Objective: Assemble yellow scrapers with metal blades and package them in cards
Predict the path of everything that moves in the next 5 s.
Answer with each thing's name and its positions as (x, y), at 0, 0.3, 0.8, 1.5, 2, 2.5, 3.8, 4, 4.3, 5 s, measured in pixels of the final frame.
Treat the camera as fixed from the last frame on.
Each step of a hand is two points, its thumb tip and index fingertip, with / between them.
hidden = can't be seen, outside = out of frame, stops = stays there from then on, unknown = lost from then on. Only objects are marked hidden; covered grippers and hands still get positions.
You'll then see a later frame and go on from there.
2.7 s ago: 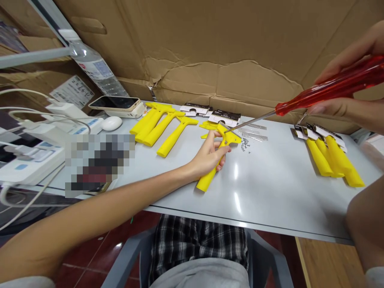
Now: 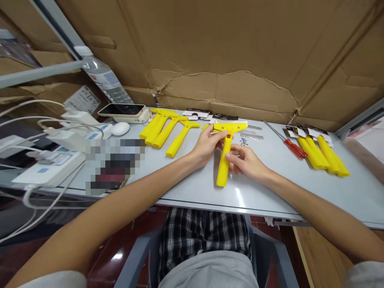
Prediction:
yellow scraper with blade: (226, 152) (235, 148) (233, 149) (250, 134) (257, 131) (255, 131) (263, 127) (282, 117) stops
black and white packaging card: (196, 116) (198, 116) (200, 117) (230, 122) (232, 124) (237, 127) (237, 131) (237, 129) (239, 136) (238, 137)
left hand: (230, 132)/(225, 131) (217, 122)/(213, 118) (200, 120)/(194, 108) (223, 122)/(216, 110) (223, 124)/(218, 113) (228, 131)/(224, 117) (236, 144)/(233, 139) (237, 141)/(233, 138) (238, 145)/(233, 143) (237, 143)/(231, 144)
right hand: (221, 157)/(220, 153) (229, 150)/(230, 149) (229, 151)/(230, 150) (248, 134)/(247, 135) (253, 128)/(255, 131) (250, 130)/(251, 132) (259, 124)/(260, 128) (270, 118)/(274, 122) (276, 116)/(278, 119) (278, 114)/(280, 117)

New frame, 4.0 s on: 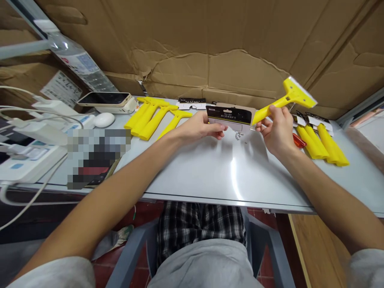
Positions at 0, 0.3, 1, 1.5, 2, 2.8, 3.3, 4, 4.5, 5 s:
yellow scraper with blade: (280, 103) (283, 104) (283, 103) (270, 109) (265, 113) (245, 122) (241, 113) (243, 116) (243, 116) (243, 121)
black and white packaging card: (229, 117) (231, 125) (232, 126) (232, 125) (235, 124) (238, 130) (237, 122) (239, 120) (240, 118) (252, 108)
left hand: (229, 131)/(226, 128) (230, 135)/(225, 133) (230, 133)/(224, 134) (233, 131)/(228, 133) (232, 126)/(228, 132) (240, 134)/(232, 131) (237, 132)/(226, 109) (239, 134)/(232, 117) (240, 131)/(231, 116) (239, 135)/(228, 116)
right hand: (266, 104)/(271, 110) (273, 102)/(276, 106) (275, 99)/(278, 104) (262, 104)/(264, 110) (257, 109)/(260, 113) (240, 123)/(240, 122) (237, 131)/(239, 121) (239, 125)/(239, 124) (241, 122)/(240, 122) (254, 111)/(255, 112)

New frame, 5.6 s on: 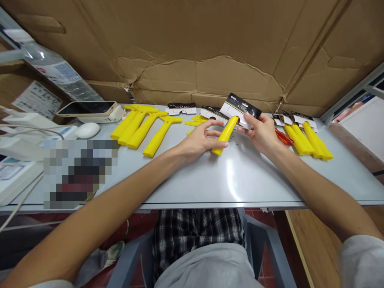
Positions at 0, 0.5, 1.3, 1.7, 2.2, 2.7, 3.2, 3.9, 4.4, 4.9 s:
yellow scraper with blade: (231, 126) (235, 126) (223, 146) (223, 145) (222, 145) (227, 155) (215, 157) (216, 159) stops
black and white packaging card: (241, 110) (246, 107) (223, 120) (219, 119) (221, 112) (227, 126) (214, 137) stops
left hand: (230, 147)/(225, 125) (229, 147)/(227, 126) (217, 125)/(217, 123) (214, 122)/(213, 120) (223, 121)/(215, 120) (217, 124)/(215, 114) (208, 132)/(207, 126) (204, 130)/(204, 130) (211, 139)/(209, 128) unknown
right hand: (243, 112)/(246, 115) (249, 109)/(251, 110) (227, 128)/(234, 119) (220, 138)/(234, 117) (219, 134)/(225, 129) (222, 138)/(217, 131) (224, 138)/(228, 125) (213, 160)/(210, 155) (214, 158)/(214, 157) (214, 155)/(213, 153)

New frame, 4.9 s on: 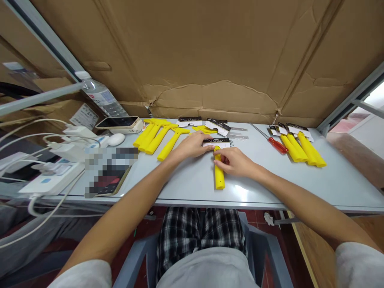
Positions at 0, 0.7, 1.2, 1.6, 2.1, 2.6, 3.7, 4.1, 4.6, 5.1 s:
yellow scraper with blade: (218, 162) (218, 159) (216, 162) (246, 151) (306, 144) (307, 144) (303, 145) stops
black and white packaging card: (217, 144) (215, 143) (210, 144) (230, 133) (295, 127) stops
yellow scraper handle: (172, 142) (172, 142) (172, 142) (172, 142) (172, 142) (172, 142) (172, 142) (172, 141) (208, 142) (215, 145)
right hand: (214, 160)/(215, 159) (227, 174)/(229, 162) (210, 151)/(214, 152) (236, 141)/(236, 140) (300, 134)/(301, 128) (291, 130)/(297, 123) (250, 138)/(253, 134) (250, 134)/(251, 132) (209, 150)/(211, 142) (212, 154)/(209, 147)

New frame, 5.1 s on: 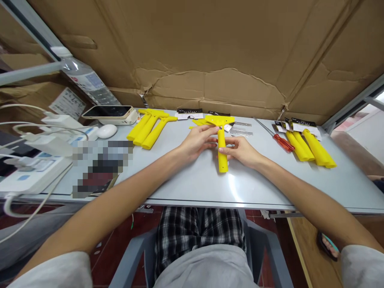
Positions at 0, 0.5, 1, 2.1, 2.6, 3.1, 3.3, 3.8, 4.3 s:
yellow scraper handle: (222, 142) (219, 145) (220, 149) (223, 156) (223, 155) (219, 163) (221, 167) (216, 167) (212, 170)
metal scraper blade: (242, 133) (242, 133) (242, 133) (229, 129) (238, 130) (246, 139) (241, 146) (238, 150) (236, 152)
left hand: (224, 128)/(219, 129) (222, 131)/(220, 131) (224, 135)/(220, 137) (229, 144)/(228, 139) (229, 144)/(227, 137) (231, 154)/(233, 143) (234, 158)/(237, 149) (236, 152)/(235, 152) (237, 149)/(235, 151)
right hand: (217, 152)/(212, 144) (251, 133)/(250, 127) (252, 134)/(250, 133) (238, 132)/(241, 131) (242, 126)/(242, 124) (241, 128)/(244, 115) (235, 135)/(236, 125) (228, 140)/(231, 133) (227, 141)/(232, 134)

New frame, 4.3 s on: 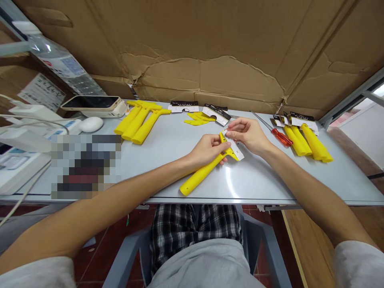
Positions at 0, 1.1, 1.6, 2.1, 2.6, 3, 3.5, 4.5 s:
yellow scraper handle: (209, 166) (203, 157) (220, 155) (220, 152) (218, 156) (225, 157) (226, 158) (230, 156)
metal scraper blade: (234, 147) (218, 130) (222, 126) (221, 126) (220, 127) (224, 129) stops
left hand: (235, 144)/(233, 146) (216, 129)/(216, 135) (216, 125)/(216, 129) (211, 120)/(215, 126) (211, 124)/(213, 129) (215, 129)/(215, 132) (215, 132)/(208, 120) (195, 130)/(194, 126)
right hand: (224, 136)/(229, 129) (220, 143)/(224, 142) (227, 133)/(231, 128) (229, 131)/(232, 126) (229, 133)/(229, 128) (230, 133)/(231, 126) (232, 132)/(231, 122) (233, 130)/(234, 120)

